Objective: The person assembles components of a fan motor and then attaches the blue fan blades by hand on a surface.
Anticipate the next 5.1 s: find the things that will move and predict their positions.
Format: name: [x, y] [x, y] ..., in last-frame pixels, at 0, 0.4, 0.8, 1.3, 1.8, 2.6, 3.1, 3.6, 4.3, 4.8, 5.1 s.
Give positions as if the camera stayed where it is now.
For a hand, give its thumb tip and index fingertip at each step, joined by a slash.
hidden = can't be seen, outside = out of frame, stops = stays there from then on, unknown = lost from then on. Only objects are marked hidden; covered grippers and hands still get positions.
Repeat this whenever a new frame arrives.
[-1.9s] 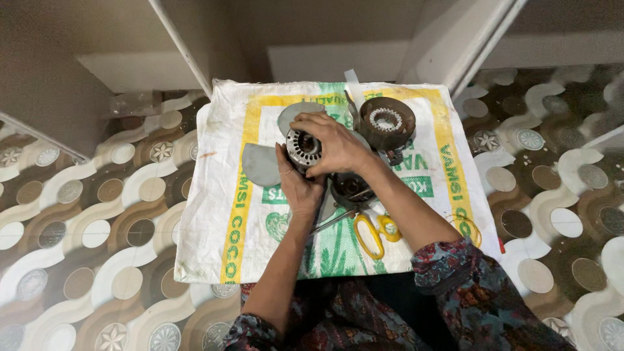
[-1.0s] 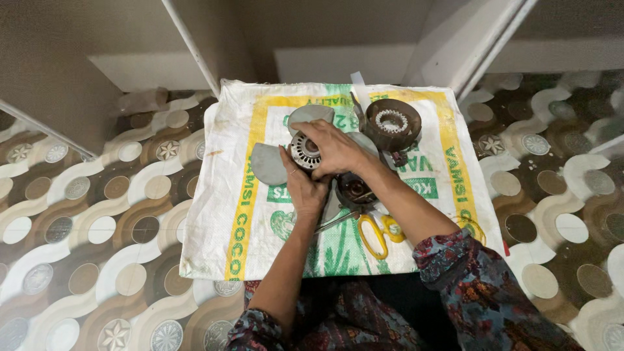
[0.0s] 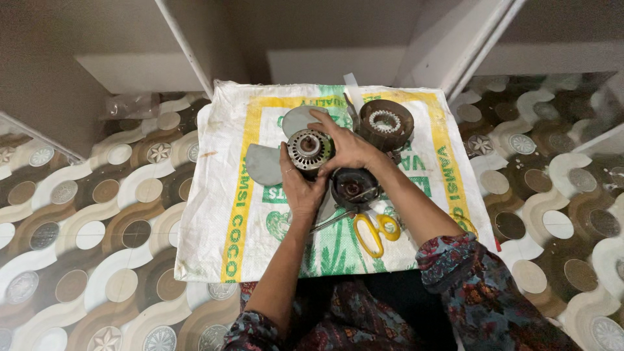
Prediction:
dark round motor end cover: [354, 186] [354, 186] [354, 186] [353, 181] [356, 174] [350, 161] [330, 133] [326, 130] [332, 156] [332, 168] [322, 154]
left hand: [324, 168]/[280, 144] [328, 169]/[280, 147] [325, 167]/[283, 145] [319, 166]/[286, 148] [340, 181]/[333, 160] [340, 170]/[334, 154] [307, 121]/[311, 135] [303, 158]/[306, 143] [318, 176]/[312, 156] [316, 164]/[313, 154] [309, 155]/[309, 154]
right hand: [321, 176]/[311, 110] [325, 173]/[308, 117] [322, 174]/[314, 121] [352, 170]/[355, 163] [361, 168]/[358, 174] [361, 150]/[352, 159] [317, 174]/[326, 101] [322, 163]/[319, 103] [333, 189]/[320, 138] [337, 197]/[323, 139] [328, 181]/[322, 123]

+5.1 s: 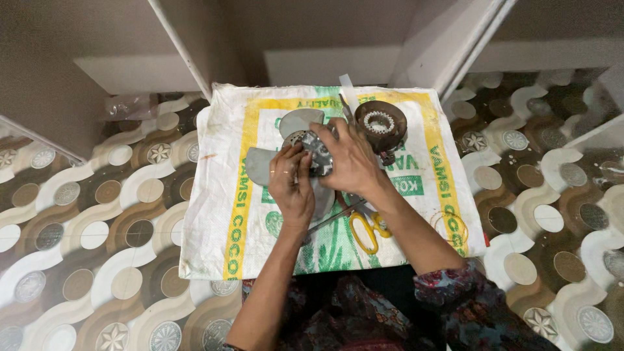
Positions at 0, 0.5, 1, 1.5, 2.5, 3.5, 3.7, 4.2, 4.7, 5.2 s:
slotted metal motor stator: [296, 144] hidden hidden hidden hidden hidden [318, 151] [318, 149] [313, 155] [317, 154]
grey-blue fan blades with hub housing: [302, 165] [302, 165] [305, 167] [305, 168] [310, 166] [318, 169] [318, 165] [317, 165] [311, 168] [314, 169]
dark round motor end cover: [317, 154] [303, 140] [296, 142] [298, 141] [306, 136] [312, 140] [325, 105] [356, 164] [350, 240] [350, 240]
long thin bolt: hidden [255, 143] [257, 143] [255, 143] [266, 147] [287, 162] [293, 163] [288, 159] stops
left hand: [304, 155]/[304, 154] [260, 138]/[278, 142] [272, 136]/[275, 152] [280, 136]/[277, 149] [280, 142]/[284, 148] [311, 164]/[297, 151] [338, 171]/[298, 153] [340, 172]/[295, 154] [340, 169]/[296, 154] [343, 170]/[301, 155]
right hand: [324, 180]/[317, 124] [302, 172]/[301, 112] [304, 171]/[286, 118] [305, 169]/[288, 117] [310, 179]/[326, 114] [313, 170]/[311, 113] [315, 142]/[330, 81] [343, 186]/[352, 134] [312, 147]/[317, 139] [313, 152]/[322, 141]

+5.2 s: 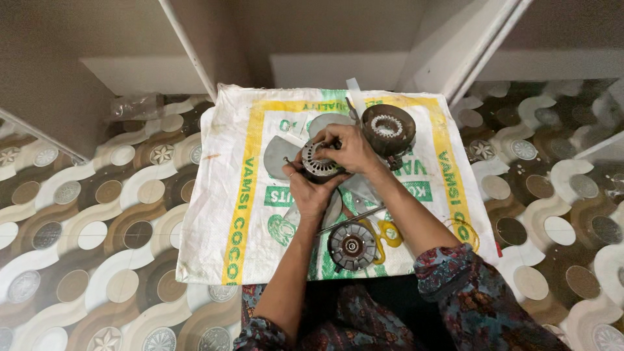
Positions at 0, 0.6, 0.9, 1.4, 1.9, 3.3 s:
left hand: [348, 175]/[305, 159] [346, 174]/[297, 154] [350, 175]/[307, 152] [350, 175]/[306, 152] [342, 173]/[302, 154] [334, 168]/[299, 154]
right hand: [318, 156]/[326, 146] [320, 172]/[323, 138] [329, 158]/[336, 148] [364, 129]/[332, 141] [315, 175]/[326, 125] [319, 166]/[321, 139]

